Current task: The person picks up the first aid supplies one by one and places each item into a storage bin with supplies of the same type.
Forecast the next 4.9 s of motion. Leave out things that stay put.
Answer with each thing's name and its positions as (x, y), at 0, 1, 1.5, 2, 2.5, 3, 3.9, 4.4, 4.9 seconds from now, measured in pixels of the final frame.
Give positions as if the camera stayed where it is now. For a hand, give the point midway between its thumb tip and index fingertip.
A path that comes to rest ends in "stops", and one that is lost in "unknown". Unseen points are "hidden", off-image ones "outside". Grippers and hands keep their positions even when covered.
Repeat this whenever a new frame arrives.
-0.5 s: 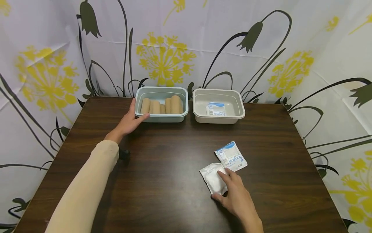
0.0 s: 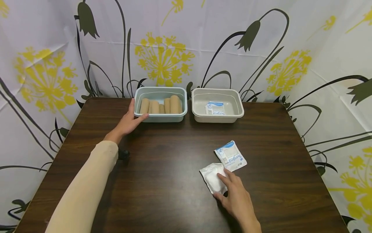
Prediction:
plain white gauze packet: (214, 178) (213, 171) (222, 132) (215, 104) (208, 101) (206, 108) stops
right hand: (209, 183) (210, 173) (219, 135) (211, 107) (204, 102) (211, 109) (216, 155) (217, 158) (215, 162)

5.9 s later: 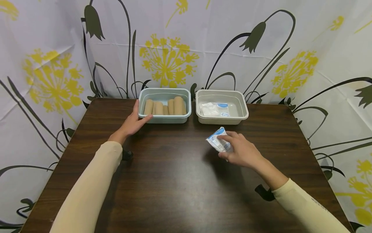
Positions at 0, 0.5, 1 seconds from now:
blue and white surgical pad packet: (220, 140) (226, 109) (229, 101)
right hand: (210, 145) (216, 113) (219, 104)

